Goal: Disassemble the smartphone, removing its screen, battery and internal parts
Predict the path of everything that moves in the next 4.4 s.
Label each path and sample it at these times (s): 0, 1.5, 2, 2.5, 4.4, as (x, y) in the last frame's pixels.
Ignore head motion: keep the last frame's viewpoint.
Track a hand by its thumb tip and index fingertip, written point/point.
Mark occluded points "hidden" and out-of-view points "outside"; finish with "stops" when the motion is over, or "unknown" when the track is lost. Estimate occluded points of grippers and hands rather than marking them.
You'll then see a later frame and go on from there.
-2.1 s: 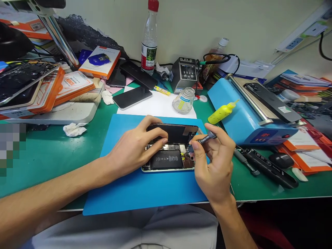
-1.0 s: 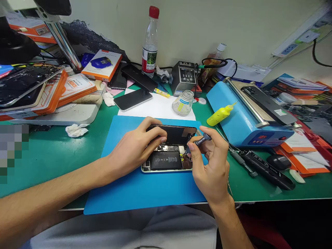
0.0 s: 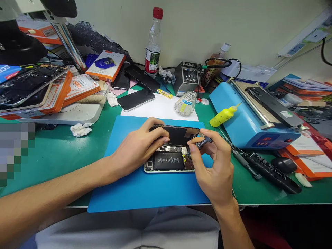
blue-gray and silver precision screwdriver: (201, 143) (193, 145) (236, 139) (195, 153) hidden
left hand: (164, 137)/(167, 139) (170, 148)/(169, 147) (168, 140)/(170, 141) (163, 135)/(165, 138) (164, 137)/(164, 138)
right hand: (191, 147)/(201, 129) (195, 146)/(205, 130) (219, 127)/(229, 115) (188, 151)/(184, 151) unknown

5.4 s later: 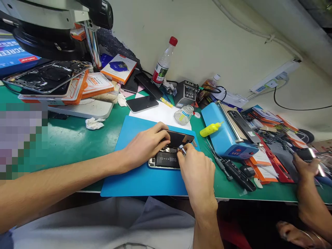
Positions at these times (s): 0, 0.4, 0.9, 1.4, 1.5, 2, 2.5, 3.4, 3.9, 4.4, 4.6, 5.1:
blue-gray and silver precision screwdriver: (182, 149) (188, 153) (186, 154) (184, 151) (184, 152) (181, 155) (177, 153) (187, 153) (226, 127) (163, 107) (174, 106) (189, 137)
small metal connector cover plate: hidden hidden hidden hidden hidden hidden hidden hidden (206, 129) (158, 112) stops
left hand: (168, 140)/(167, 142) (167, 137)/(167, 140) (168, 137)/(167, 138) (168, 137)/(166, 138) (168, 137)/(166, 138) (168, 137)/(166, 138) (168, 137)/(166, 138) (167, 136)/(165, 138) (170, 139)/(168, 140) (168, 134)/(170, 138) (167, 133)/(170, 137) (164, 120)/(164, 123)
right hand: (183, 150)/(184, 153) (187, 152)/(183, 149) (188, 154)/(179, 149) (188, 150)/(177, 149) (187, 150)/(179, 151) (186, 147)/(183, 153) (183, 147)/(181, 153) (183, 154)/(181, 150) (201, 128)/(208, 132) (154, 109)/(158, 109) (169, 107)/(167, 108) (187, 134)/(181, 135)

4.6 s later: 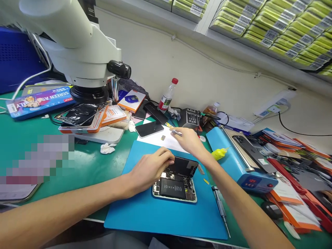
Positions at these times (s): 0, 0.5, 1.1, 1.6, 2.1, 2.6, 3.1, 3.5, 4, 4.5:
black phone screen assembly: (182, 167) (171, 165) (170, 165) (170, 163) (173, 164) (174, 164) stops
blue-gray and silver precision screwdriver: (176, 133) (191, 164) (191, 165) (192, 165) (208, 180) (191, 181) (189, 178) (187, 177) (186, 186) (175, 186)
left hand: (170, 160)/(172, 164) (167, 147)/(167, 149) (163, 136)/(160, 137) (169, 129)/(165, 136) (168, 167)/(161, 163) (166, 166)/(163, 160) (163, 168)/(161, 163) stops
right hand: (171, 133)/(170, 134) (190, 161)/(183, 162) (190, 162)/(184, 162) (190, 162)/(183, 161) (201, 172)/(199, 169) (191, 180)/(188, 176) (189, 180)/(186, 179) (189, 180)/(185, 178) (182, 180)/(178, 174) (181, 185)/(171, 179)

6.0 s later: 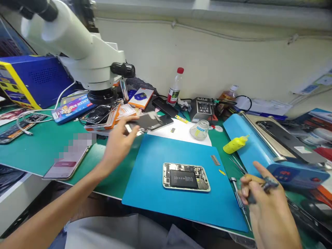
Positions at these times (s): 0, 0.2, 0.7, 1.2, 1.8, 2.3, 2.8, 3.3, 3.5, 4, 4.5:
opened white smartphone body: (186, 178) (186, 178) (182, 182) (182, 176) (186, 172) stops
black phone screen assembly: (144, 122) (138, 127) (145, 130) stops
blue-gray and silver precision screwdriver: (262, 189) (245, 178) (253, 177) (247, 178) (240, 184) (232, 179) (245, 185) stops
gray precision screwdriver: hidden hidden hidden hidden hidden hidden (263, 199) (241, 184) (237, 177) (207, 173) (196, 176)
left hand: (142, 126)/(139, 119) (138, 130)/(136, 127) (173, 193)/(185, 166) (182, 198)/(191, 167) (179, 192)/(175, 184) (177, 191)/(173, 184) (177, 191)/(174, 185) (177, 191)/(174, 184) (176, 191)/(174, 183) (178, 191)/(182, 178) (176, 182)/(181, 179)
right hand: (245, 176)/(250, 160) (242, 174)/(256, 158) (247, 178)/(262, 162) (252, 184)/(248, 173) (228, 181)/(229, 181) (235, 181)/(233, 167) (278, 211)/(280, 213) (242, 180)/(244, 177) (236, 170)/(237, 162) (196, 175)/(205, 160) (190, 179)/(195, 164)

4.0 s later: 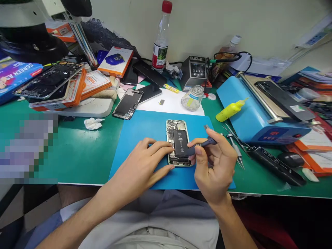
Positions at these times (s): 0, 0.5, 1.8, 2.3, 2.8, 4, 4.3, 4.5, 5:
black phone battery: (181, 142) (181, 142) (187, 146) (186, 145) (187, 140) (102, 140) (101, 135) (100, 129) (99, 130)
gray precision screwdriver: (204, 144) (191, 149) (207, 147) (207, 148) (209, 146) (197, 142) (198, 141) (198, 141) (192, 148)
left hand: (171, 166)/(175, 151) (168, 157)/(174, 152) (174, 153)/(175, 145) (169, 153)/(175, 147) (170, 153)/(183, 143) (109, 157)/(114, 139) (94, 159)/(115, 143) (94, 148)/(109, 138) (131, 150)/(141, 142)
right hand: (191, 148)/(204, 129) (184, 152)/(192, 136) (212, 137)/(211, 126) (209, 138)/(210, 127) (214, 137)/(214, 126) (186, 146)/(199, 126) (186, 146)/(199, 127) (186, 145)/(198, 126) (181, 149)/(189, 135)

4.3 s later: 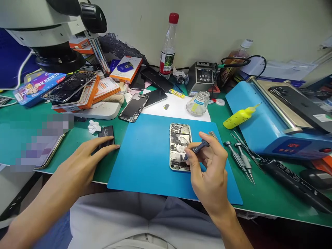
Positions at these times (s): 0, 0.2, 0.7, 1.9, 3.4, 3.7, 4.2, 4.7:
gray precision screwdriver: (198, 148) (198, 148) (190, 154) (193, 157) (208, 156) (205, 155) (199, 159) (203, 154)
left hand: (98, 158)/(118, 145) (99, 148)/(114, 139) (131, 152)/(141, 145) (179, 161)/(181, 158) (177, 158)/(176, 160) (177, 158)/(175, 162) (176, 157)/(175, 161) (181, 163)/(181, 165)
right hand: (187, 152)/(198, 133) (186, 151)/(197, 132) (180, 155)/(187, 141) (189, 160)/(197, 141) (197, 158)/(213, 140) (193, 159)/(209, 140) (189, 161)/(199, 144) (191, 157)/(205, 140)

